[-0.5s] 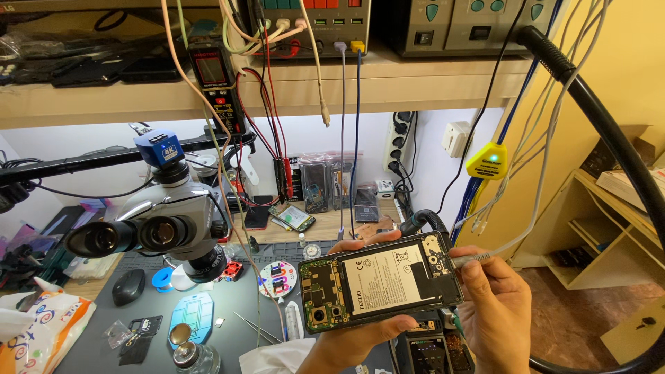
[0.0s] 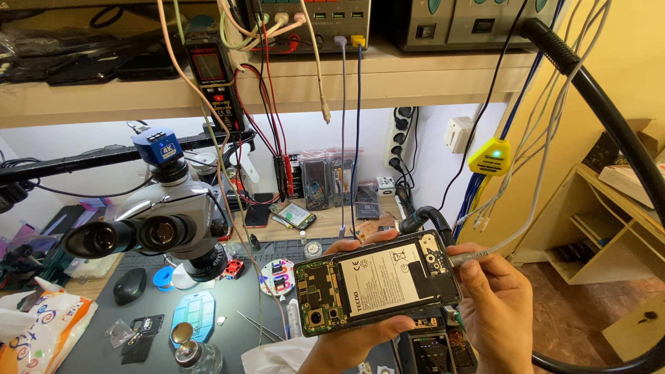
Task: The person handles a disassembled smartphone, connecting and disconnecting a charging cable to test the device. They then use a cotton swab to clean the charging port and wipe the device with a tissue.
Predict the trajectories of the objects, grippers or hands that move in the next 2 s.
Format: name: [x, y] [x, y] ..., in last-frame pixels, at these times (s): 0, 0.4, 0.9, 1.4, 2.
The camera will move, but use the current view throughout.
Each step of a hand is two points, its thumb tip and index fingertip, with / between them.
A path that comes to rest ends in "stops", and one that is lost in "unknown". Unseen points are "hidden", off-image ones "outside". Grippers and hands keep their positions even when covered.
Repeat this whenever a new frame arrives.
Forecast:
disassembled smartphone: [377, 283] [375, 284] [379, 279] [385, 272] [381, 271]
gray charging cable: [482, 255] [478, 256] [469, 248] [466, 243] [462, 245]
left hand: [406, 313]/[360, 251] [403, 318]/[359, 251] [403, 305]/[364, 250] [404, 292]/[374, 247] [399, 292]/[369, 246]
right hand: [467, 263]/[453, 253] [458, 266]/[452, 264] [457, 254]/[443, 265] [454, 250]/[439, 248] [444, 255]/[440, 261]

